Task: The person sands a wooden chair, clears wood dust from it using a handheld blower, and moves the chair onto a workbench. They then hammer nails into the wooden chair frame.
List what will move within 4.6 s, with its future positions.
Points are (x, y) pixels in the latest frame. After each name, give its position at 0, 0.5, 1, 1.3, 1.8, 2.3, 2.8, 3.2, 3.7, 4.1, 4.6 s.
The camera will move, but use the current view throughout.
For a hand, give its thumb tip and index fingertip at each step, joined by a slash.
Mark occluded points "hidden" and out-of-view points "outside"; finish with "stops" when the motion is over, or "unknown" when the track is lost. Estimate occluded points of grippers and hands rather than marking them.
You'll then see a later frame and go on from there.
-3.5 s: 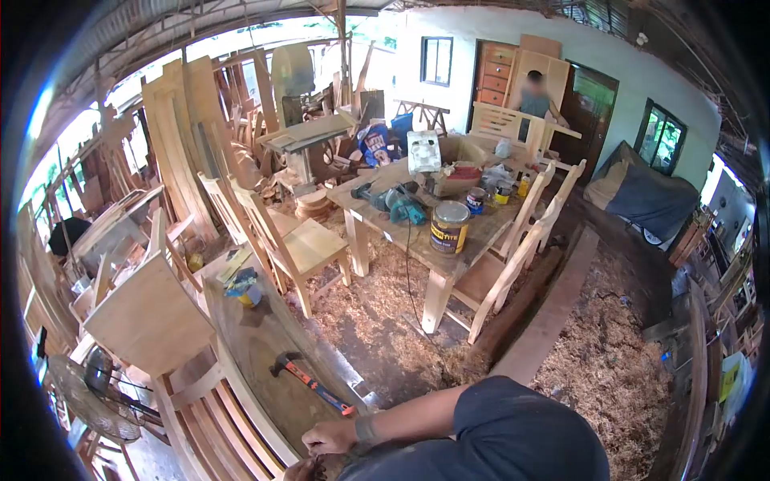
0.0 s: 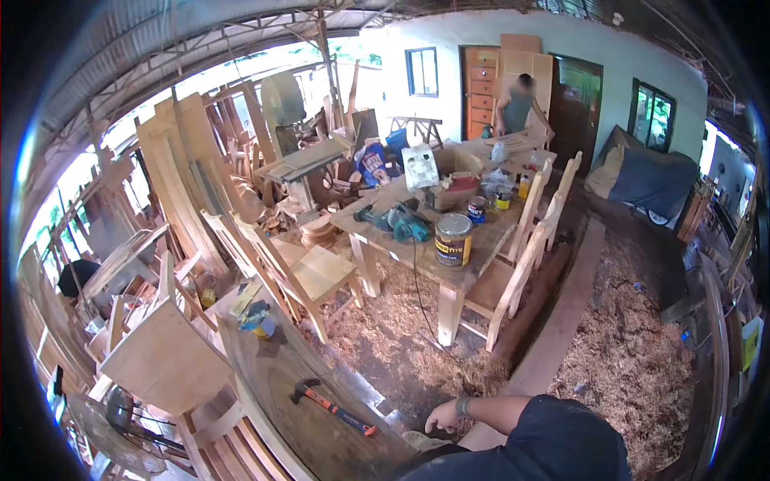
light wooden slat-back chair: (192, 394) (192, 394) (189, 476) outside outside outside (148, 469) (142, 433) (146, 423) (157, 417) (157, 417)
metal nail: hidden hidden hidden hidden hidden hidden hidden hidden hidden (290, 441) (309, 462)

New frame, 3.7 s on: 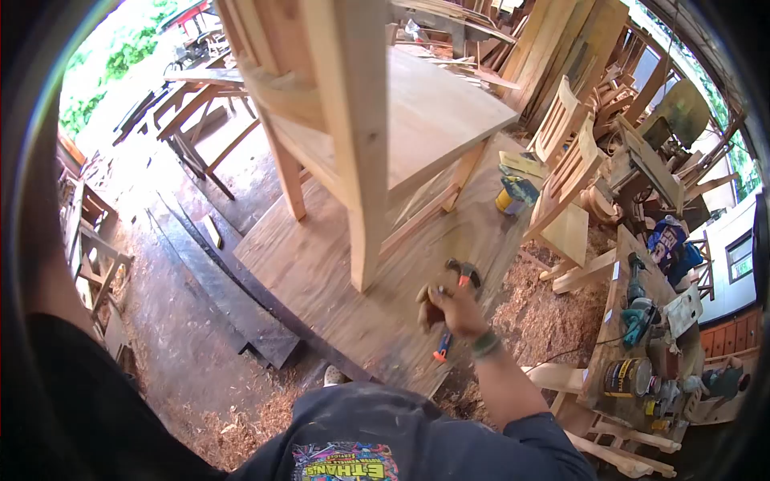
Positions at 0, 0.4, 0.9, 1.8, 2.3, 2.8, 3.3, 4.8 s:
orange and black claw hammer: (460, 291) (460, 291) (460, 291) (513, 245) (462, 165) (441, 158) (437, 162) (447, 149)
metal nail: hidden (422, 304) (397, 322) (317, 161) (320, 158) stops
left hand: (228, 202)/(232, 192) (417, 338)/(422, 331) (387, 326)/(388, 319) (300, 172)/(308, 165) (306, 163)/(312, 156) stops
right hand: (427, 294)/(422, 302) (430, 317)/(414, 303) (403, 319)/(398, 311) (481, 289)/(487, 281) (451, 196)/(444, 187) (434, 181)/(432, 181) (431, 183)/(428, 179) (436, 157)/(433, 149)

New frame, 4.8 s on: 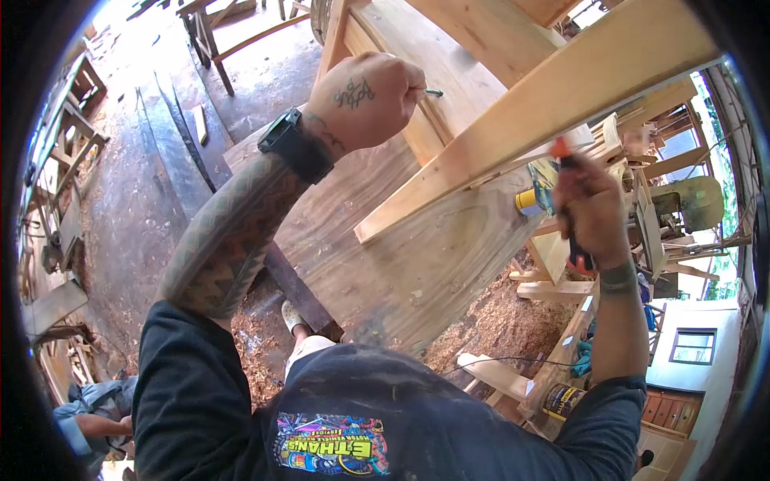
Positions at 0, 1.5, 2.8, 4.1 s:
orange and black claw hammer: (562, 154) (569, 152) (569, 161) (616, 141)
right hand: (572, 166)/(561, 151) (577, 177)/(569, 155) (570, 184)/(562, 164) (610, 163)/(598, 137)

